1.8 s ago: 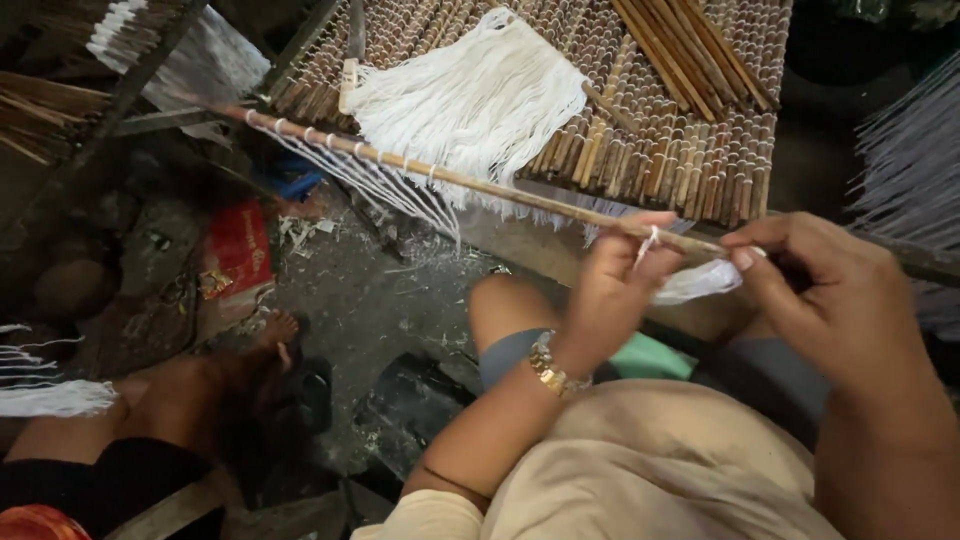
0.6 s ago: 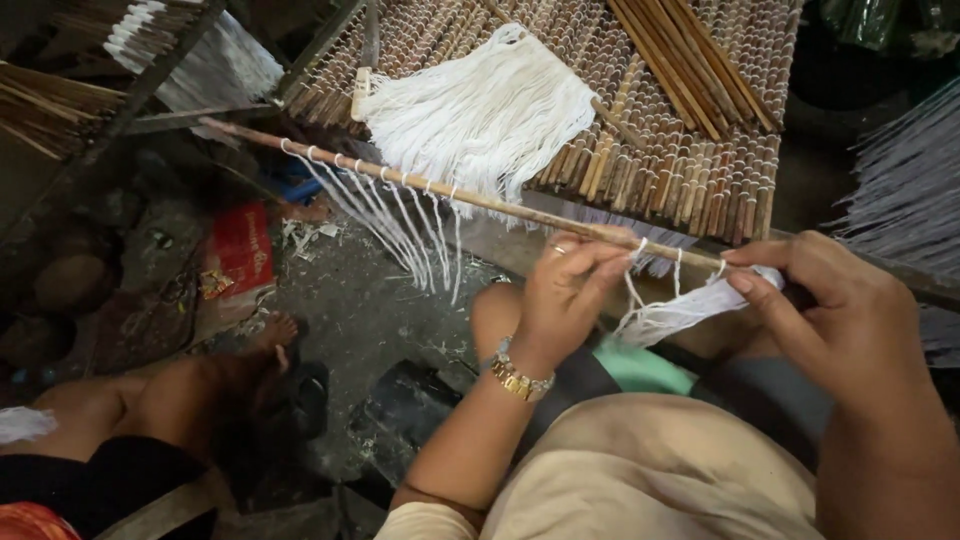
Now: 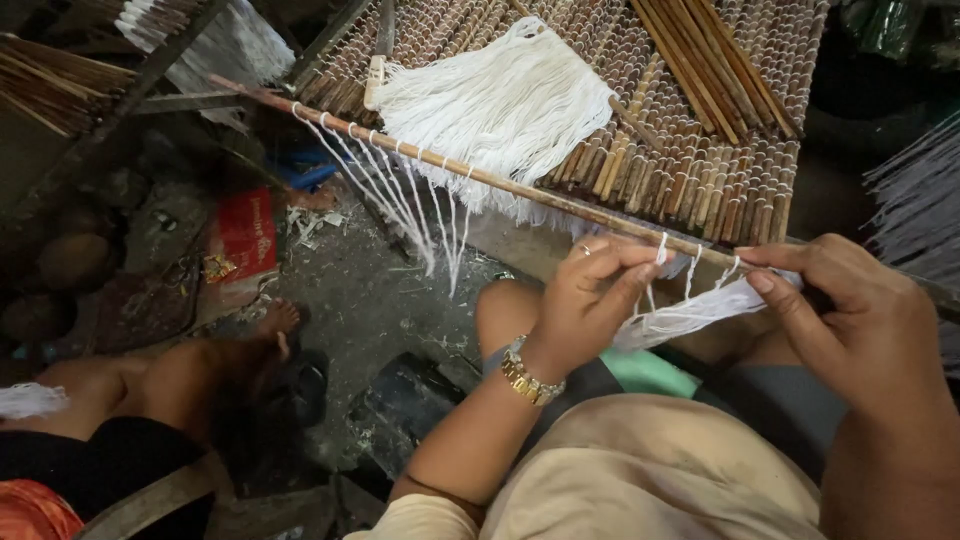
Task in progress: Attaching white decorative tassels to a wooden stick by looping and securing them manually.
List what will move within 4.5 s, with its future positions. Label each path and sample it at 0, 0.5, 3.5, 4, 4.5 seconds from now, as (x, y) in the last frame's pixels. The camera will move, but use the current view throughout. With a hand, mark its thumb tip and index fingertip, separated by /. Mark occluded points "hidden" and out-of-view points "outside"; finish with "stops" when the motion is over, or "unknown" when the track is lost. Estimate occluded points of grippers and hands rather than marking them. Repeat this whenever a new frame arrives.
wooden stick with looped white strings: (487, 179) (487, 187) (594, 222) (598, 218) (564, 195)
small bundle of white strings: (702, 309) (700, 309) hidden hidden (749, 304)
left hand: (649, 269)/(666, 260) (598, 237)/(600, 246) (446, 226)/(452, 182) (462, 226)/(467, 184) (615, 276)/(624, 271)

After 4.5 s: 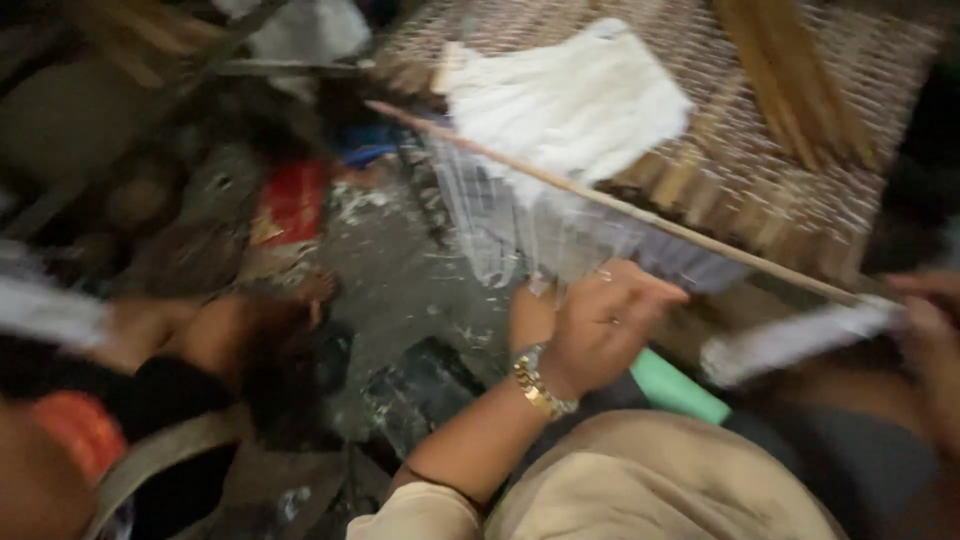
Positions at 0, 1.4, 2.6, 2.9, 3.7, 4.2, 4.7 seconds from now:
wooden stick with looped white strings: (615, 204) (516, 182) (550, 144) (532, 161) (554, 183) (621, 120) (543, 180)
small bundle of white strings: (795, 339) (766, 332) (758, 332) (754, 337) (745, 324) (794, 300) (754, 305)
left hand: (664, 290)/(673, 286) (723, 293)/(731, 293) (706, 271)/(705, 285) (705, 286)/(691, 274) (604, 234)/(618, 248) (570, 297)/(581, 328) (764, 316)/(766, 300)
right hand: (895, 305)/(870, 288) (779, 304)/(797, 304) (808, 310)/(788, 280) (824, 313)/(801, 283) (803, 308)/(799, 290) (921, 245)/(910, 234) (829, 288)/(802, 268)

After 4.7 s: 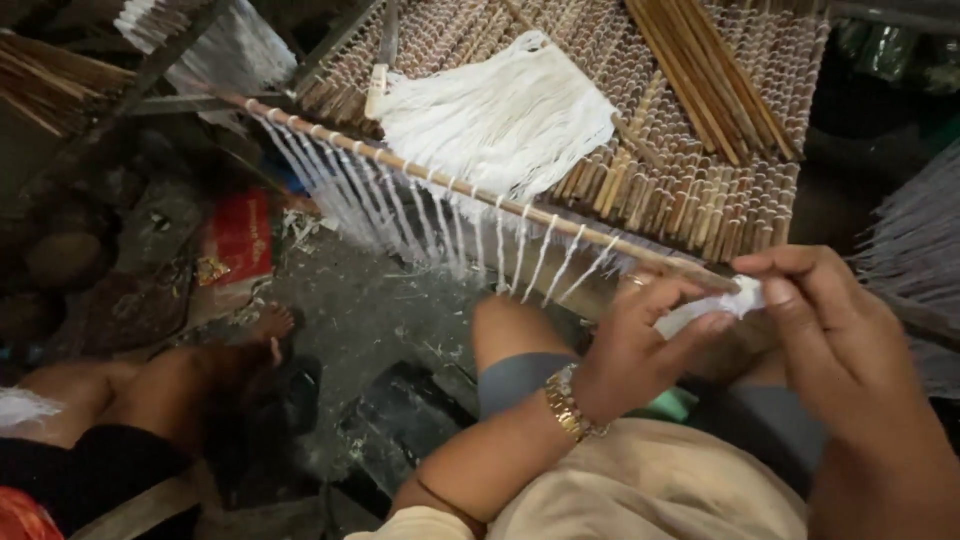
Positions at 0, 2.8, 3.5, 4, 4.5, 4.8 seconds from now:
wooden stick with looped white strings: (487, 197) (162, 289) (208, 276) (401, 198) (434, 181) (442, 167)
small bundle of white strings: (708, 309) (760, 421) stops
left hand: (719, 315)/(720, 296) (237, 289)/(263, 275) (314, 273)/(338, 268) (646, 264)/(653, 282) (711, 287)/(726, 288) (726, 294)/(705, 280)

